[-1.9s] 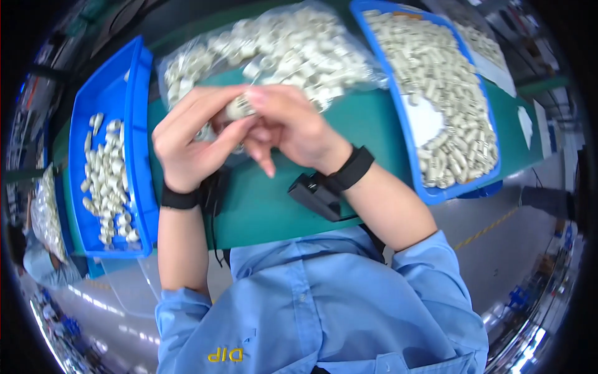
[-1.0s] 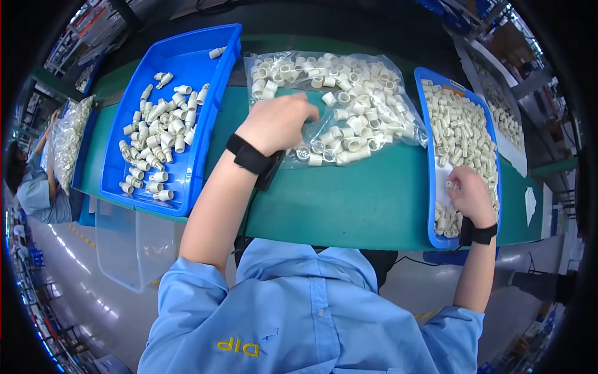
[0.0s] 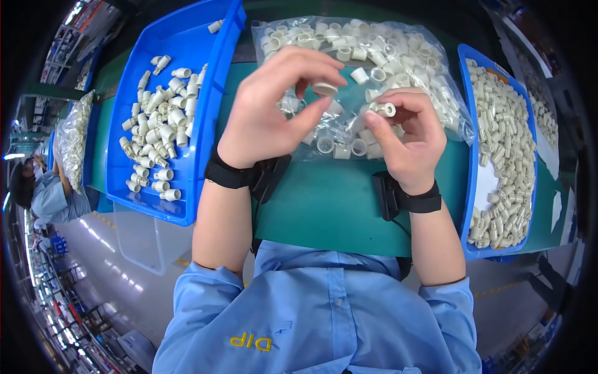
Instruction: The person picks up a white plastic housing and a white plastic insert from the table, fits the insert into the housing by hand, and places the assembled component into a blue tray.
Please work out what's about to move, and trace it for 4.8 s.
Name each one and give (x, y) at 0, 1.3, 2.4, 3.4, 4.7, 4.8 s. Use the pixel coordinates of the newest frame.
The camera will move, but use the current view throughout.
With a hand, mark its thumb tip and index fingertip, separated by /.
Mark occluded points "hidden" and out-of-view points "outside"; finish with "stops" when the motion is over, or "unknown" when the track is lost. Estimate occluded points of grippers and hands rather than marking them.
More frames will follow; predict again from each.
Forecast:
white plastic insert: (381, 110) (374, 127) (368, 119) (338, 114) (360, 136) (357, 134)
white plastic housing: (324, 90) (356, 103) (347, 93) (346, 102) (363, 130) (361, 129)
left hand: (322, 105)/(336, 85) (359, 111)/(370, 76) (327, 100)/(348, 75) (334, 112)/(336, 80) (347, 134)/(364, 111) (346, 134)/(364, 113)
right hand: (366, 118)/(380, 102) (367, 141)/(380, 116) (373, 136)/(383, 111) (374, 136)/(395, 100) (349, 155)/(351, 128) (349, 155)/(350, 130)

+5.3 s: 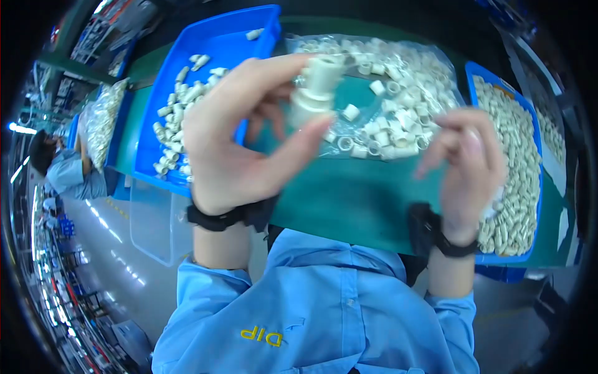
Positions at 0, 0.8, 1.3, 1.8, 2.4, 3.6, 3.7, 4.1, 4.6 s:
white plastic insert: hidden hidden (490, 218) (481, 150) (405, 99) (395, 112) (396, 112) (398, 108) (391, 106)
left hand: (313, 119)/(304, 65) (347, 90)/(360, 79) (366, 97)/(369, 94) (380, 95)/(392, 76) (379, 108)/(386, 86) (369, 102)/(395, 87) (371, 102)/(395, 87) (373, 104)/(393, 91) (375, 106)/(391, 83)
right hand: (470, 137)/(437, 122) (479, 205)/(480, 194) (484, 225)/(485, 218) (477, 150)/(481, 120) (401, 112)/(407, 79) (385, 119)/(399, 103) (387, 119)/(398, 105) (388, 113)/(397, 103) (394, 115)/(403, 95)

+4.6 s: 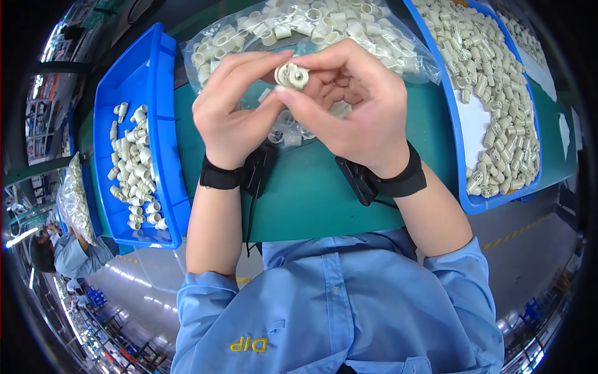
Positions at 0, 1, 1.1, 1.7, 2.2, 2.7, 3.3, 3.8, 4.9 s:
white plastic insert: (295, 77) (113, 168) hidden hidden hidden hidden hidden hidden hidden
white plastic housing: (285, 75) (115, 177) hidden hidden hidden hidden hidden hidden hidden
white plastic insert: hidden hidden hidden hidden (436, 105) (304, 77) (298, 92) (298, 103) (294, 92)
left hand: (285, 82)/(285, 48) (124, 180)/(105, 160) (118, 177)/(99, 162) (248, 91)/(255, 80) (281, 107)/(280, 103) (291, 91)/(275, 66) (284, 94)/(273, 62) (275, 95)/(273, 62) (277, 93)/(283, 63)
right hand: (299, 88)/(302, 56) (478, 165)/(473, 148) (479, 164)/(473, 147) (475, 165)/(470, 150) (427, 111)/(421, 73) (301, 93)/(294, 56) (309, 104)/(307, 74) (306, 114)/(303, 90) (288, 107)/(305, 97)

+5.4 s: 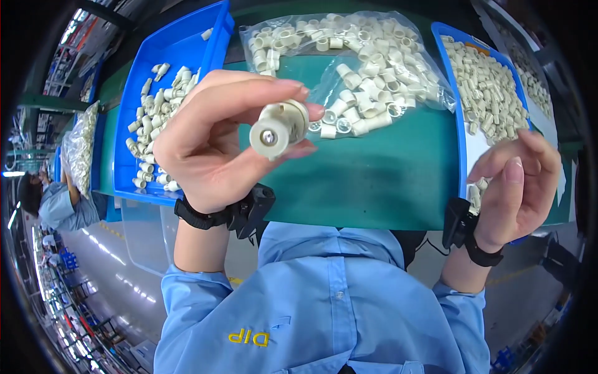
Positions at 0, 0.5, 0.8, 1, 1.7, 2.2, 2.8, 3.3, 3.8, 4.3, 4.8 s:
white plastic insert: (271, 136) (296, 185) (334, 228) (345, 236) (355, 239) (222, 203) hidden hidden hidden hidden hidden
white plastic housing: (289, 119) (308, 163) (332, 202) (343, 205) (352, 209) (236, 183) hidden hidden hidden hidden hidden
white plastic insert: hidden hidden hidden hidden hidden hidden (494, 167) (469, 129) (373, 87) (370, 95) (348, 109)
left hand: (300, 150)/(283, 85) (321, 200)/(298, 130) (329, 217)/(305, 127) (343, 225)/(303, 106) (352, 242)/(340, 137) (241, 181)/(228, 152) (230, 101)/(228, 80) (335, 76)/(343, 69) (335, 91)/(326, 63) (335, 104)/(331, 71) (339, 112)/(337, 71)
right hand: (508, 165)/(522, 124) (398, 213)/(419, 190) (361, 230)/(384, 205) (327, 242)/(360, 227) (330, 245)/(371, 237) (413, 201)/(434, 182) (491, 171)/(492, 159) (463, 130)/(465, 111) (353, 89)/(357, 66) (357, 111)/(367, 87) (349, 128)/(349, 94)

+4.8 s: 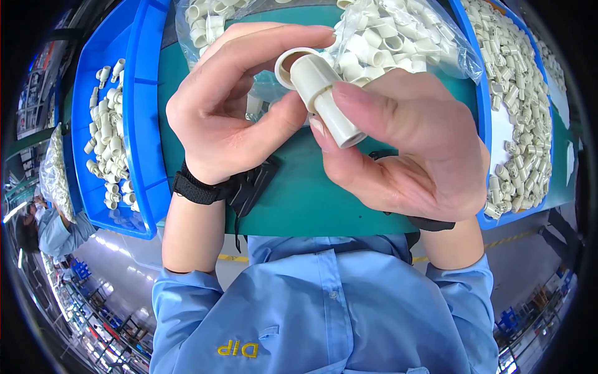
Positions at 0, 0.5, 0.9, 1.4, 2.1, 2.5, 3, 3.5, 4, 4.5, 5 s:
white plastic insert: (326, 99) (333, 100) (337, 89) (317, 95) (351, 81) (82, 117) hidden hidden hidden hidden hidden
white plastic housing: (297, 67) (315, 72) (316, 73) (310, 74) (310, 94) (79, 132) hidden hidden hidden hidden hidden
white plastic insert: hidden hidden hidden hidden hidden hidden (494, 157) (532, 122) (321, 49) (322, 63) (335, 46)
white plastic housing: hidden hidden hidden hidden hidden hidden hidden hidden hidden (282, 36) (294, 48)
left hand: (312, 101)/(303, 31) (309, 83)/(318, 36) (303, 77)/(316, 38) (311, 78)/(308, 30) (316, 99)/(339, 47) (89, 132)/(76, 115) (222, 35)/(232, 20) (217, 62)/(220, 38) (219, 49)/(216, 32) (275, 34)/(281, 8) (309, 64)/(315, 29)
right hand: (332, 124)/(323, 76) (339, 104)/(346, 62) (332, 113)/(339, 71) (318, 124)/(319, 47) (398, 48)/(304, 107) (518, 153)/(516, 146) (491, 169)/(494, 152) (527, 128)/(534, 117) (305, 65)/(302, 35) (312, 73)/(313, 41) (330, 69)/(348, 14)

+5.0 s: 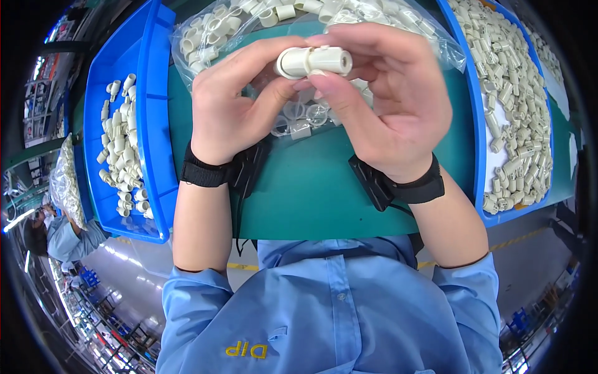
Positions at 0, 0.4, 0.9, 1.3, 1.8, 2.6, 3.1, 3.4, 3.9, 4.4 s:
white plastic insert: (322, 62) (312, 88) (308, 91) (307, 88) (312, 81) (312, 81) (298, 102) (311, 92) (310, 88) (303, 88)
white plastic housing: (289, 64) (277, 54) (283, 67) (288, 66) (292, 67) (303, 62) (297, 76) (309, 72) (304, 72) (303, 69)
left hand: (304, 77)/(307, 46) (292, 64)/(283, 27) (299, 54)/(302, 16) (289, 72)/(280, 39) (309, 59)/(313, 6) (272, 73)/(292, 24) (300, 90)/(309, 38) (307, 88)/(317, 40) (293, 85)/(298, 35) (288, 80)/(308, 39)
right hand: (320, 82)/(332, 32) (320, 116)/(345, 69) (315, 92)/(303, 63) (313, 107)/(309, 90) (304, 94)/(317, 73) (305, 98)/(306, 62) (299, 130)/(303, 62) (292, 122)/(291, 68) (294, 115)/(283, 72) (290, 114)/(292, 81)

